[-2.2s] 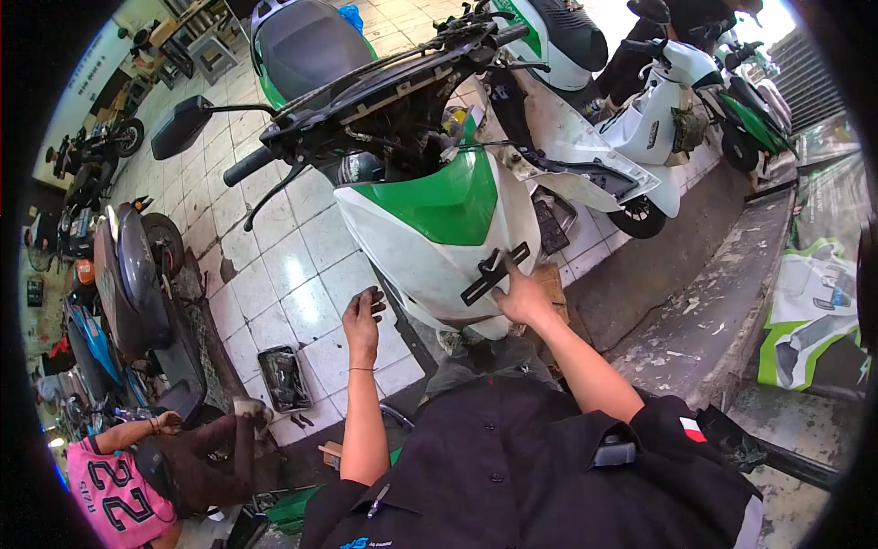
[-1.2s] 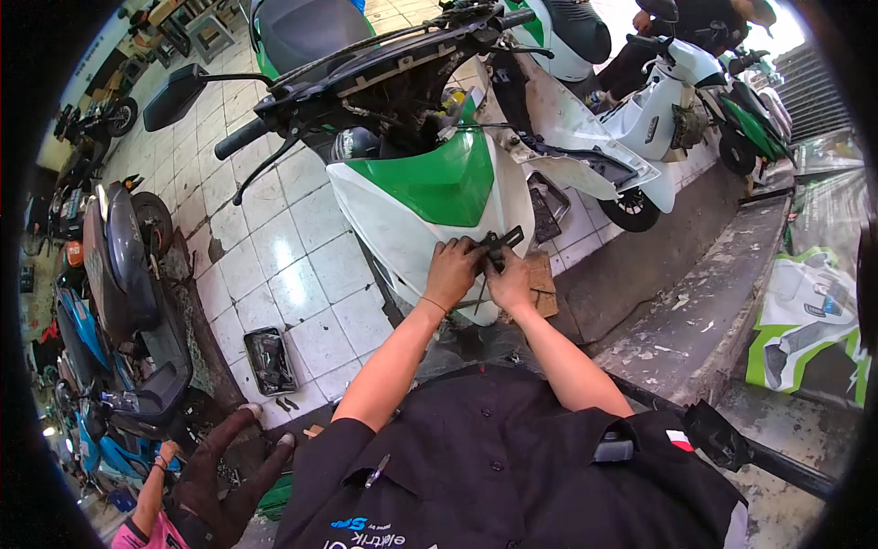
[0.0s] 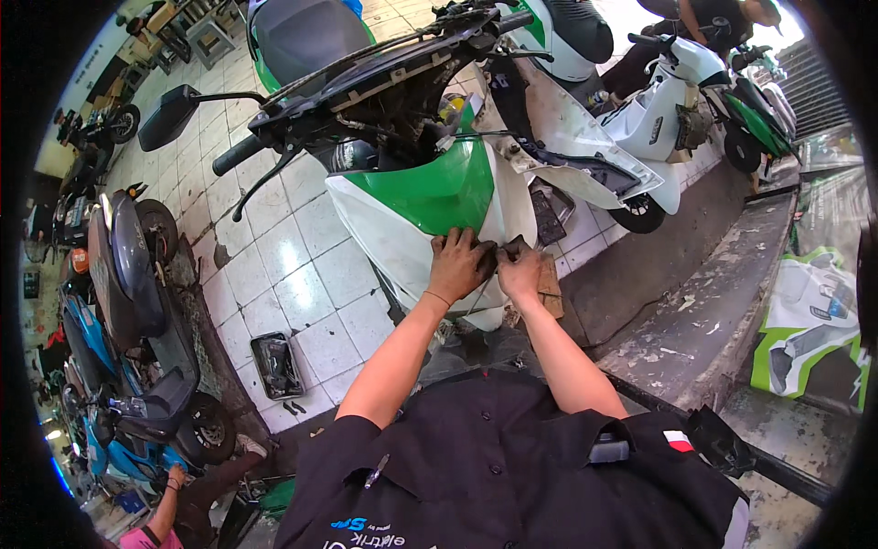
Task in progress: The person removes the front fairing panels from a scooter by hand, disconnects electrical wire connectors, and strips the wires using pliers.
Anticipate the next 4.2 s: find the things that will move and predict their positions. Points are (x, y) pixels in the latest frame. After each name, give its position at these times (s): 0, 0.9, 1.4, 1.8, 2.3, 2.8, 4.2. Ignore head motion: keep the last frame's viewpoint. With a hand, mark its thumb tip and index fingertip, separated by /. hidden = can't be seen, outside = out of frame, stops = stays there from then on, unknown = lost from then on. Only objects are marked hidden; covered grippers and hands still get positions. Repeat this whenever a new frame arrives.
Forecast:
left hand: (488, 263)/(492, 245) (488, 261)/(491, 247) (482, 259)/(490, 249) (489, 260)/(493, 251) (490, 258)/(493, 250) (494, 257)/(491, 251) (392, 271)/(378, 261)
right hand: (498, 251)/(503, 251) (498, 248)/(501, 251) (498, 253)/(493, 250) (494, 258)/(484, 265) (505, 280)/(505, 277) (530, 208)/(546, 194) (507, 270)/(510, 248)

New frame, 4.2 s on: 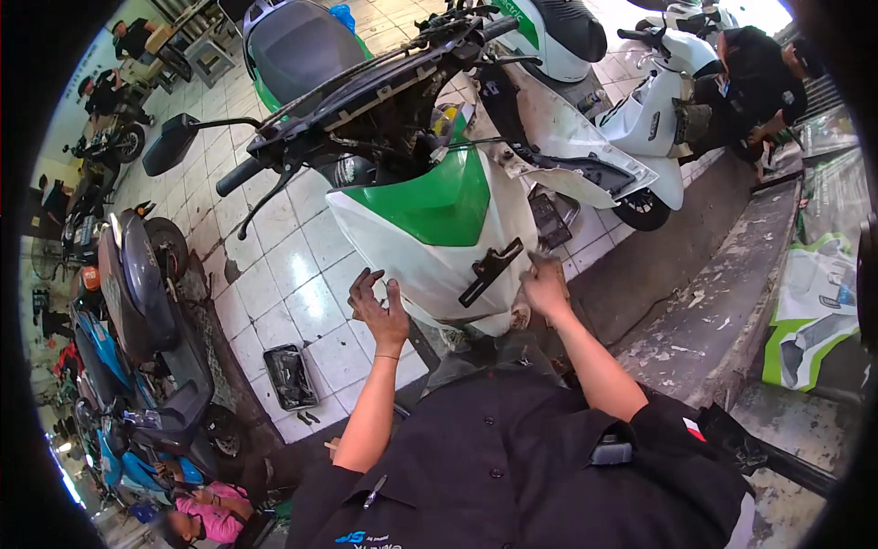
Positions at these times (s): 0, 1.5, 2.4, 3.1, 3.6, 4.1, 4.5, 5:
black slotted plate bracket: (491, 272) (491, 272) (500, 275) (512, 341) (516, 369) (490, 379) (488, 380) (502, 377)
left hand: (394, 281)/(381, 272) (404, 282)/(398, 275) (440, 333)/(430, 327) (459, 494)/(457, 492) (357, 384)/(356, 381) (459, 339)/(461, 334) (475, 342)/(475, 339) (498, 367)/(497, 363)
right hand: (508, 276)/(511, 254) (498, 280)/(498, 262) (486, 280)/(498, 277) (547, 336)/(554, 328) (510, 366)/(515, 365) (483, 391)/(497, 385) (482, 386)/(494, 383) (505, 374)/(504, 376)

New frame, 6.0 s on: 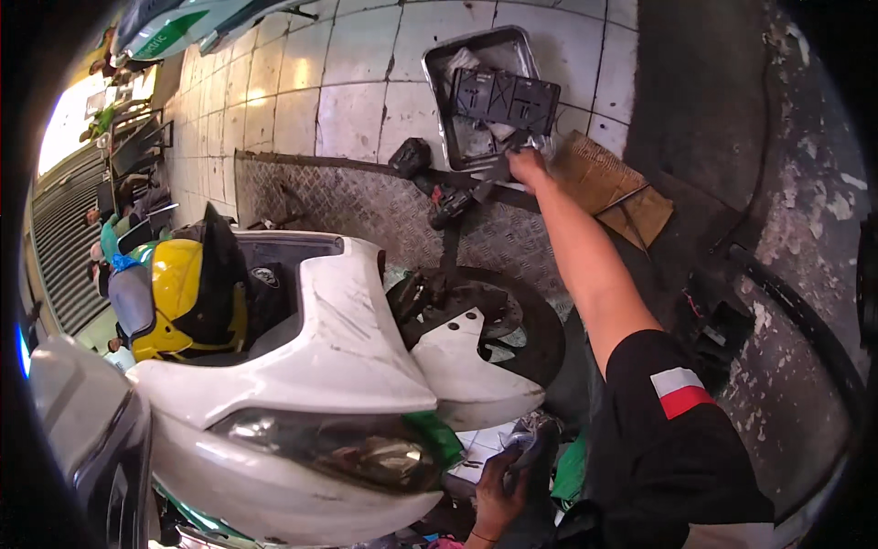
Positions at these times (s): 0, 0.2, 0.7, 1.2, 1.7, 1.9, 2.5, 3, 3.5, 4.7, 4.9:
black slotted plate bracket: (505, 155) (490, 144) (490, 144) hidden hidden hidden hidden hidden hidden hidden hidden
green and white front fairing: (261, 501) (261, 501) (261, 501) (261, 501) (261, 501) (289, 495) (275, 510) (288, 527) outside outside outside
white side fairing with black liner: (90, 474) (90, 474) (90, 474) (90, 474) (90, 474) (90, 474) (85, 447) hidden (74, 449) (83, 446) (84, 430)
left hand: (527, 470)/(519, 453) (532, 474)/(525, 458) (525, 492)/(521, 481) (468, 518)/(464, 508) (285, 508)/(287, 493) (308, 498)/(313, 463) (291, 515)/(301, 492) (309, 525)/(323, 495) outside outside outside
right hand: (503, 151)/(512, 159) (528, 170)/(530, 172) (670, 323)/(675, 320) (610, 300)/(617, 289) (258, 291)/(259, 260) (265, 304)/(289, 250) (222, 397)/(236, 334) unknown

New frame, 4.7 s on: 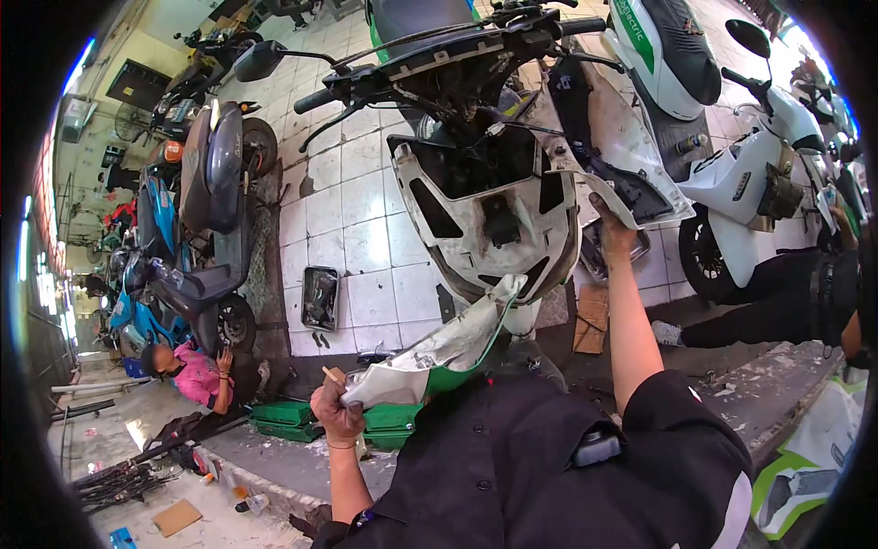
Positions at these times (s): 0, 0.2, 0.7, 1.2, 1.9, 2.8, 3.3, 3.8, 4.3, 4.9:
green and white front fairing: (436, 354) (446, 351) (476, 345) (538, 408) (561, 421) (514, 356) hidden hidden hidden hidden
wire with white connector: (494, 130) (494, 130) (494, 130) (494, 130) (494, 130) (494, 130) (503, 146) (499, 156) (492, 152) (488, 153)
left hand: (360, 403)/(342, 397) (365, 402)/(345, 393) (403, 371)/(375, 356) (491, 351)/(503, 330) (336, 372)/(325, 358) (463, 188)/(457, 176) (475, 191)/(475, 174) (476, 200)/(476, 182) (479, 201)/(475, 187) (479, 192)/(471, 183)
right hand: (591, 201)/(601, 188) (584, 213)/(596, 198) (589, 269)/(613, 251) (516, 446)/(528, 443) (562, 436)/(554, 441) (486, 176)/(495, 158) (494, 176)/(501, 161) (513, 204)/(505, 183) (502, 200)/(497, 186) (502, 200)/(493, 187)

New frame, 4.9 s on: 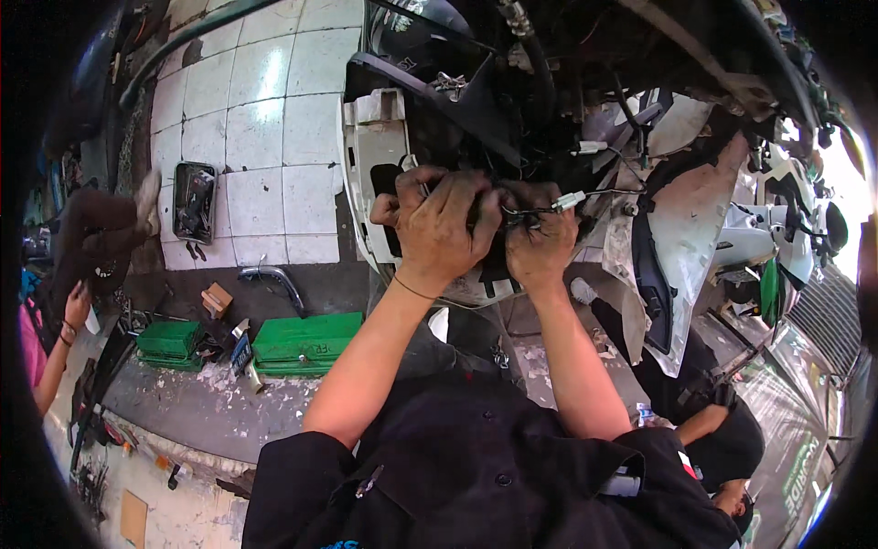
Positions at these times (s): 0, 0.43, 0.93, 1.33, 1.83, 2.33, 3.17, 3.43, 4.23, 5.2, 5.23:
wire with white connector: (568, 200) (576, 209) (577, 217) (567, 233) (564, 228) (557, 219) (557, 225) (577, 210) (571, 201) stops
left hand: (490, 203)/(484, 184) (486, 199)/(479, 180) (483, 203)/(475, 184) (497, 203)/(482, 195) (496, 225)/(471, 231) (391, 40)/(394, 28) (455, 95)/(445, 86) (464, 103)/(476, 91) (466, 112)/(487, 90) (430, 73)/(442, 62) (428, 73)/(440, 63)
right hand: (514, 219)/(507, 191) (510, 213)/(512, 186) (552, 222)/(560, 200) (540, 236)/(546, 218) (560, 230)/(556, 215) (546, 213)/(547, 210) (549, 223)/(550, 219) (572, 209)/(569, 202) (563, 201)/(567, 193) (570, 201)/(561, 212) (570, 200)/(560, 212)

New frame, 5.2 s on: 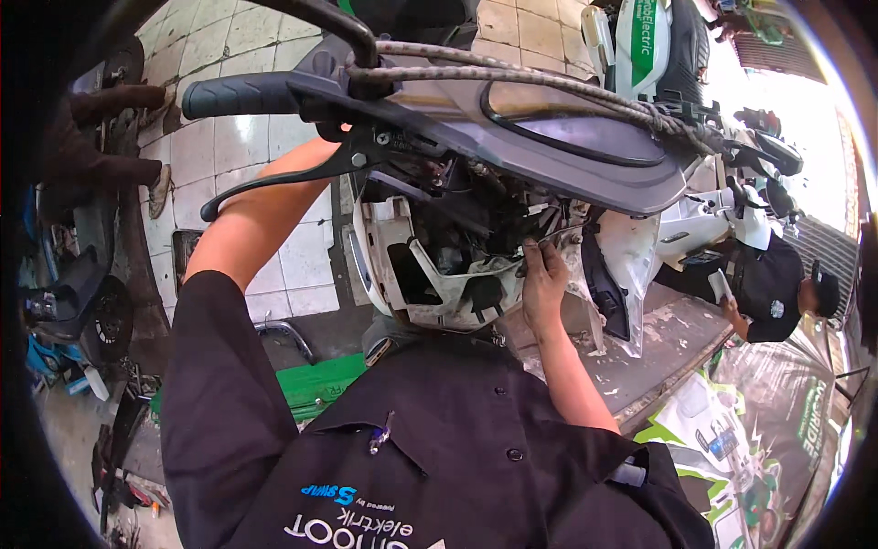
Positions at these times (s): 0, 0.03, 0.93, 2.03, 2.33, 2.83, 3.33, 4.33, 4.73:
wire with white connector: (532, 242) (532, 242) (530, 248) (509, 253) stops
left hand: (410, 155)/(417, 141) (410, 156)/(416, 142) (357, 177)/(351, 170) (376, 372)/(367, 367) (394, 366)/(384, 360) (402, 363)/(392, 357) (399, 358)/(389, 353) (405, 361)/(398, 357) (601, 325)/(565, 313)
right hand: (530, 242)/(524, 250) (529, 241)/(524, 250) (525, 243)/(521, 245) (665, 67)/(656, 64) (656, 58)/(644, 57) (649, 57)/(635, 43) (658, 68)/(646, 53) (646, 35)/(635, 40) (644, 40)/(635, 45)

